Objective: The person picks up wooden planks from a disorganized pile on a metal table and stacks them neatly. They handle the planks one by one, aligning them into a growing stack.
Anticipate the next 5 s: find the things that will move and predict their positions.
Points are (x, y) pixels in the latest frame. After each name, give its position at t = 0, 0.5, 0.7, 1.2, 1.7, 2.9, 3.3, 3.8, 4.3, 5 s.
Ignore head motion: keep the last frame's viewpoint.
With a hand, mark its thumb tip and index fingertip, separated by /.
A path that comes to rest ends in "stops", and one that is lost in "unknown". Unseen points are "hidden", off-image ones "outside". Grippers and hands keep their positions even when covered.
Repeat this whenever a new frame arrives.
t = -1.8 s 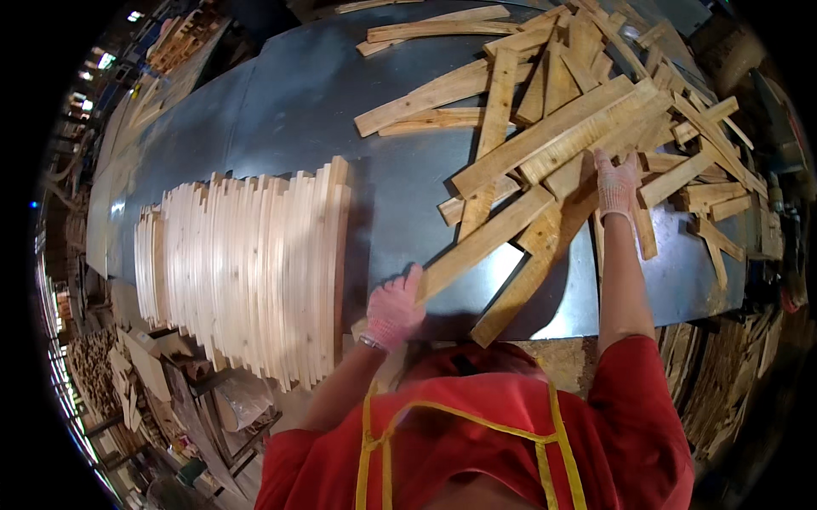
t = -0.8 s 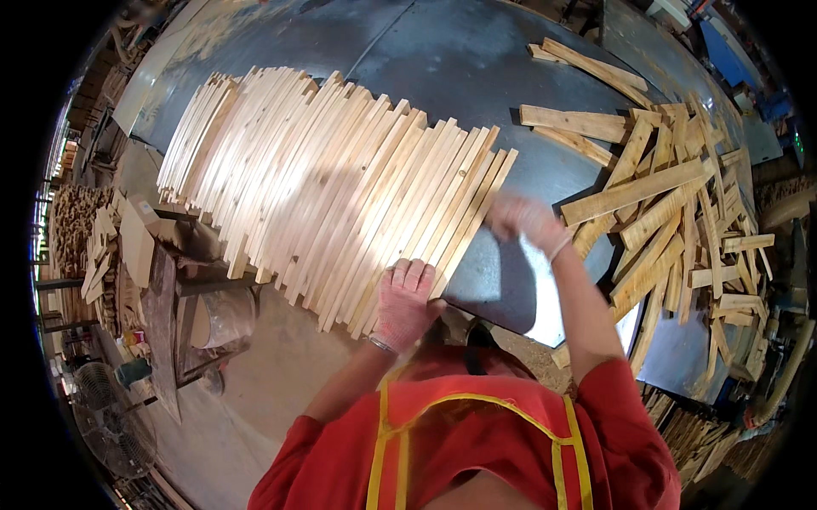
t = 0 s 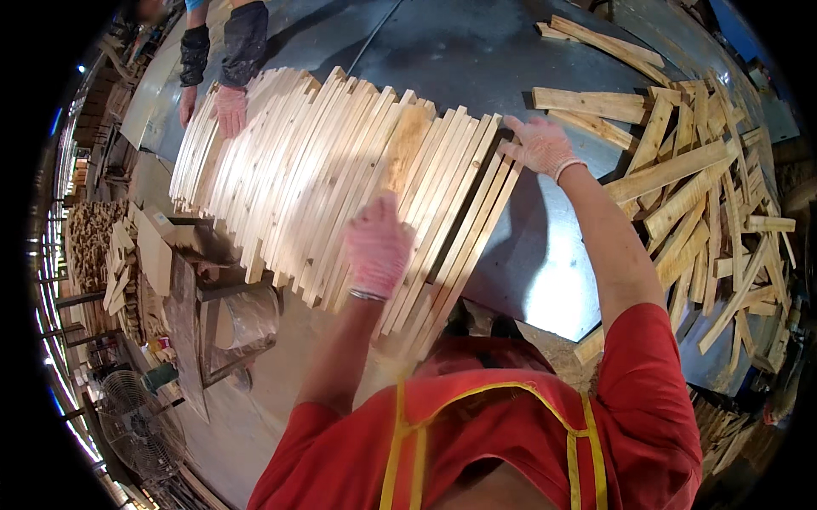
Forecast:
pale curved wooden plank: (476, 249) (481, 244) (458, 235) (469, 231) (469, 231) (469, 231) hidden hidden hidden hidden
pair of brownish wooden planks: (434, 242) (416, 211) (383, 210) (412, 201) (686, 56) stops
light wooden plank: hidden hidden hidden (627, 183) (627, 183) (506, 216) (472, 221) (462, 228) stops
long tan wooden plank: (666, 172) (666, 172) (666, 172) (666, 172) (666, 172) (666, 172) (666, 172) (657, 165) (558, 234) (467, 232)
slim wooden plank: hidden hidden hidden hidden hidden hidden (724, 202) (711, 219) (655, 236) (491, 235)
left hand: (403, 224)/(386, 201) (419, 208)/(410, 199) (376, 226)/(362, 213) (417, 234)/(392, 193) (555, 267)/(551, 224) (491, 262)/(486, 230) (534, 219)/(540, 180) (586, 215)/(576, 183) (505, 319)/(513, 309) (477, 305)/(470, 267)
right hand: (505, 146)/(510, 123) (457, 282)/(474, 244) (438, 287)/(450, 265) (432, 309)/(436, 276) (715, 103)/(710, 108) (606, 305)/(615, 275) (722, 231)/(735, 225) (705, 222)/(718, 209) (624, 285)/(647, 256) (683, 210)/(712, 214)

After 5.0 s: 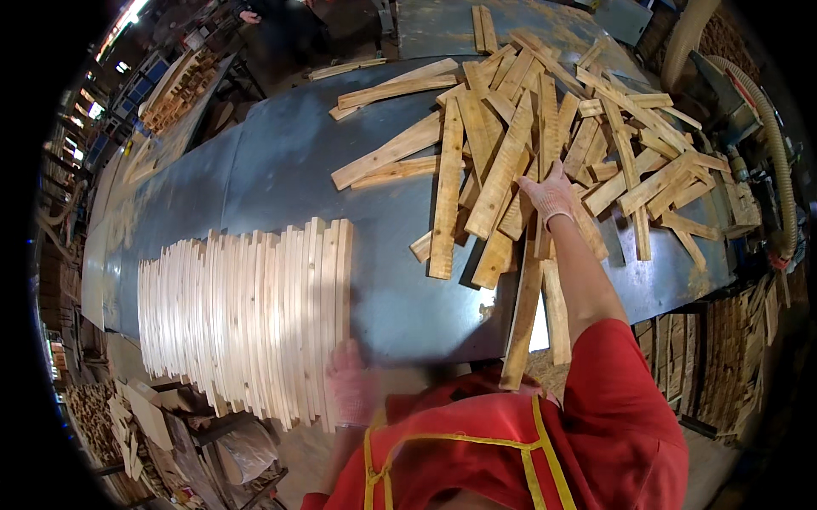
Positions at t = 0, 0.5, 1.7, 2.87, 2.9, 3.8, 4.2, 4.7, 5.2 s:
yellowish wooden plank: (548, 159) (448, 225) (292, 337) (292, 337) (292, 337) (292, 337) (292, 337) (292, 337) hidden
golden wooden plank: (447, 189) (447, 189) (447, 189) (447, 189) (447, 189) (442, 217) (406, 235) (358, 352) (286, 333)
saw-marked wooden plank: (502, 163) (502, 163) (365, 284) (340, 324) (340, 324) hidden hidden hidden hidden
tan wooden plank: hidden hidden (482, 170) (411, 317) (402, 317) (353, 321) (353, 321) hidden hidden
long yellowish wooden plank: hidden hidden hidden (493, 266) (493, 266) (383, 303) (364, 312) (366, 321) (366, 321)
curved golden wooden plank: hidden hidden (505, 206) (505, 206) (505, 206) (505, 206) (505, 206) (505, 206) (443, 256)
left hand: (373, 369)/(350, 343) (443, 305)/(423, 277) (361, 336)/(346, 313) (419, 303)/(415, 293) (407, 304)/(404, 295) (396, 325)/(371, 303) (367, 346)/(343, 318) (352, 408)/(336, 399) (328, 338)/(302, 328)
right hand: (525, 181)/(563, 160) (446, 291)/(456, 241) (603, 205)/(618, 194) (439, 329)/(432, 289) (441, 327)/(433, 288) (443, 261)/(466, 236) (417, 280)/(410, 261) (442, 284)/(442, 241) (440, 288)/(455, 248)

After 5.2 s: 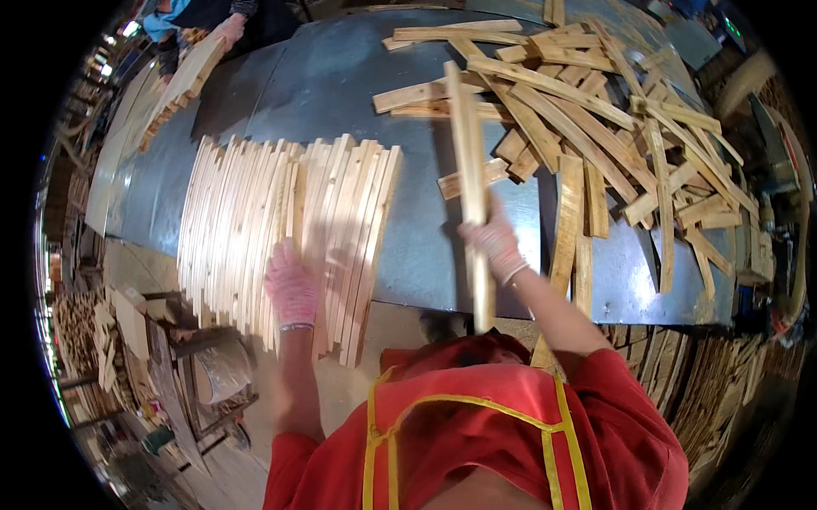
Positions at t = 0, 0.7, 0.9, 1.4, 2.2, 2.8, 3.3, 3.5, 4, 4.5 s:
curved golden wooden plank: (472, 198) (394, 228) (392, 220) (392, 220) hidden hidden hidden hidden hidden hidden
long curved wooden plank: (563, 242) (544, 237) (429, 233) (403, 222) (397, 250) (397, 250) hidden hidden hidden hidden
curved tan wooden plank: hidden hidden hidden (543, 132) (338, 193) (294, 241) (299, 269) stops
bunch of pale wooden planks: hidden hidden hidden hidden hidden (612, 142) (553, 147) (563, 124) (426, 247) (435, 250)
left hand: (332, 257)/(306, 243) (397, 267)/(376, 234) (417, 278)/(397, 235) (406, 263)/(394, 227) (367, 252)/(360, 245) (325, 305)/(294, 274) (382, 318)/(355, 290) (368, 339)/(343, 315) (345, 352)/(355, 350) (400, 283)/(385, 274)
right hand: (462, 229)/(485, 195) (530, 239)/(560, 210) (420, 235)/(443, 203) (522, 165)/(533, 138) (454, 277)/(458, 251) (639, 184)/(642, 162) (613, 178)/(590, 137) (595, 196)/(580, 125) (421, 215)/(437, 219) (453, 217)/(460, 200)

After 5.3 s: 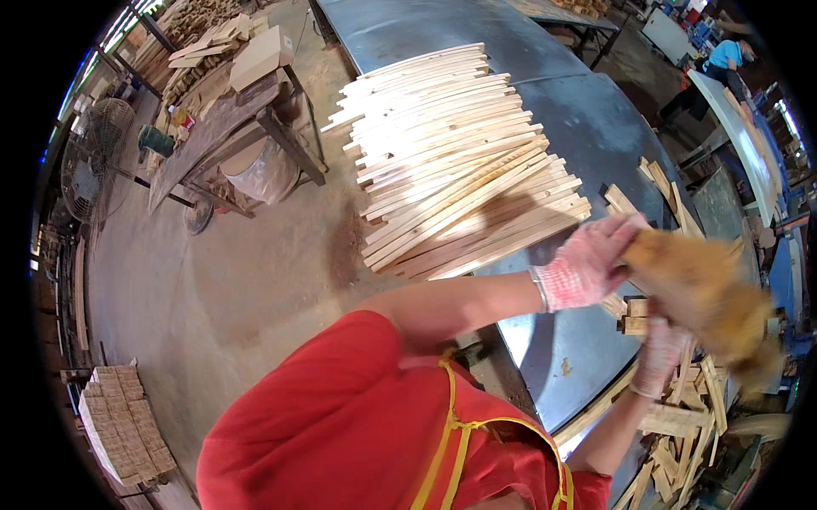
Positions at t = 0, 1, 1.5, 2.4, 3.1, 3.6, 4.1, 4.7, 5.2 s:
curved tan wooden plank: (460, 210) (460, 210) (460, 210) (460, 210) (460, 210) (460, 210) (460, 210) (460, 210) (486, 158)
bunch of pale wooden planks: (696, 293) (525, 284) (522, 282) (522, 282) (530, 287) (531, 285) (537, 277) (546, 269) (546, 238)
left hand: (624, 272)/(637, 216) (434, 321)/(426, 326) (441, 309)/(442, 315) (448, 329)/(460, 310) (451, 229)/(460, 201) (378, 161)/(387, 172) (398, 127)/(407, 137) (451, 222)/(451, 193) (458, 220)/(463, 181)
right hand: (657, 298)/(683, 282) (523, 303)/(540, 286) (537, 287)/(563, 285) (550, 292)/(555, 275) (570, 301)/(596, 296) (532, 300)/(550, 293) (527, 301)/(548, 303) (510, 290)/(519, 296) (518, 267)/(532, 274)

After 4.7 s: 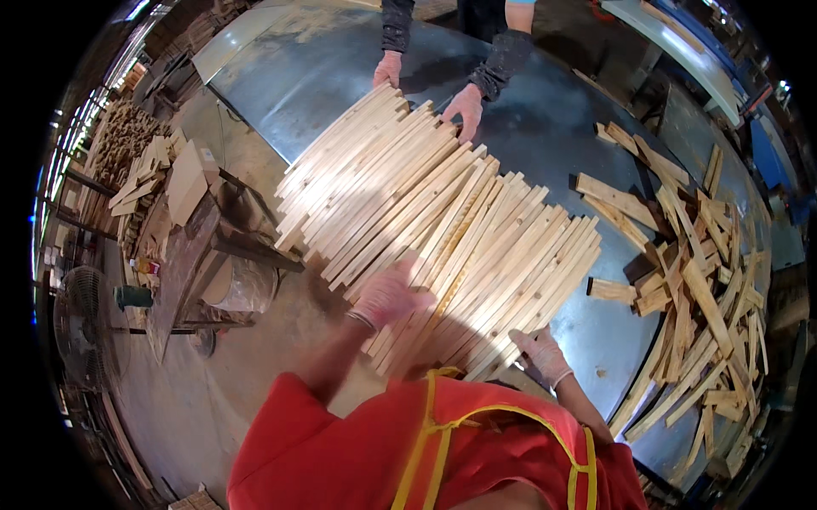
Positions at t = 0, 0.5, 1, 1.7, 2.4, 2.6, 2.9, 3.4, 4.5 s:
curved tan wooden plank: (440, 261) (439, 210) (363, 143) hidden hidden hidden hidden hidden hidden
bunch of pale wooden planks: (543, 300) (532, 265) (436, 194) (427, 169) (427, 169) (427, 169) (427, 169) hidden hidden
reddish wooden plank: hidden hidden hidden hidden (516, 225) (471, 215) (437, 182) (427, 183) (427, 183)
honey-colored wooden plank: hidden hidden hidden hidden (550, 161) (550, 161) (550, 161) (559, 165) (515, 213)
left hand: (434, 297)/(422, 265) (440, 288)/(429, 248) (348, 200)/(348, 168) (405, 234)/(411, 200) (512, 241)/(509, 245) (452, 241)/(448, 229) (413, 224)/(414, 192) (509, 185)/(501, 156) (495, 267)/(487, 265)
right hand: (516, 332)/(527, 324) (515, 304)/(531, 297) (423, 216)/(432, 232) (695, 299)/(691, 306) (492, 291)/(486, 285) (530, 299)/(533, 287) (563, 295)/(583, 281) (668, 241)/(682, 223) (553, 235)/(556, 230)

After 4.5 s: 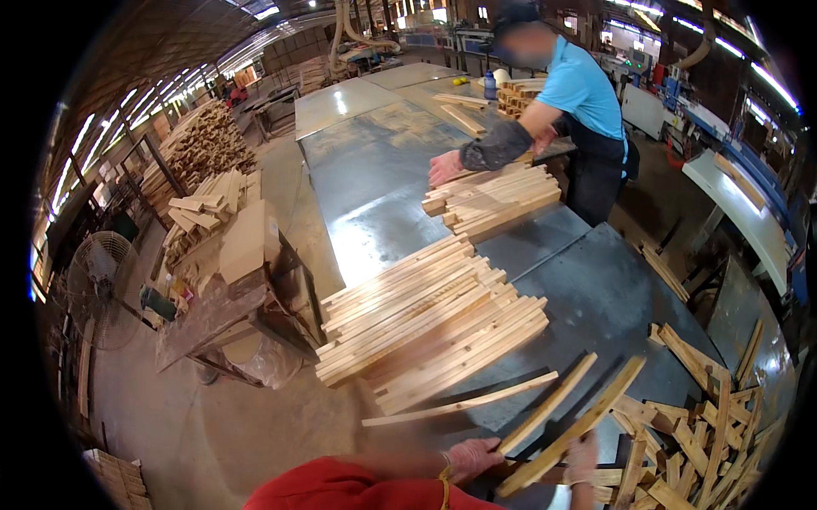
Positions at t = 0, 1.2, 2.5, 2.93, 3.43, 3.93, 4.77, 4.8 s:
honey-colored wooden plank: (543, 411) (485, 381) hidden hidden hidden hidden hidden hidden
broad golden wooden plank: (568, 475) (568, 475) (531, 440) (505, 412) (472, 402) stops
long saw-marked wooden plank: hidden (604, 467) (535, 449) (511, 418) (478, 409) stops
yellow-brown wooden plank: hidden hidden (652, 499) (643, 498) (561, 458) (482, 402) (476, 413) (476, 413)
dark brown wooden plank: outside outside outside outside outside outside (564, 457) (564, 456)
bowed wooden plank: hidden hidden hidden hidden hidden outside (647, 505) (644, 505)
left hand: (506, 457)/(500, 449) (442, 422)/(457, 394) (448, 469)/(447, 457) (455, 435)/(459, 413) (499, 481)/(515, 451) (437, 437)/(453, 411) (556, 471)/(554, 458) (557, 469)/(553, 457)
right hand: (572, 436)/(576, 429) (625, 497)/(653, 482) (462, 470)/(478, 467) (641, 501)/(650, 503) (510, 479)/(518, 463) outside (661, 489)/(675, 488) (656, 489)/(671, 487)

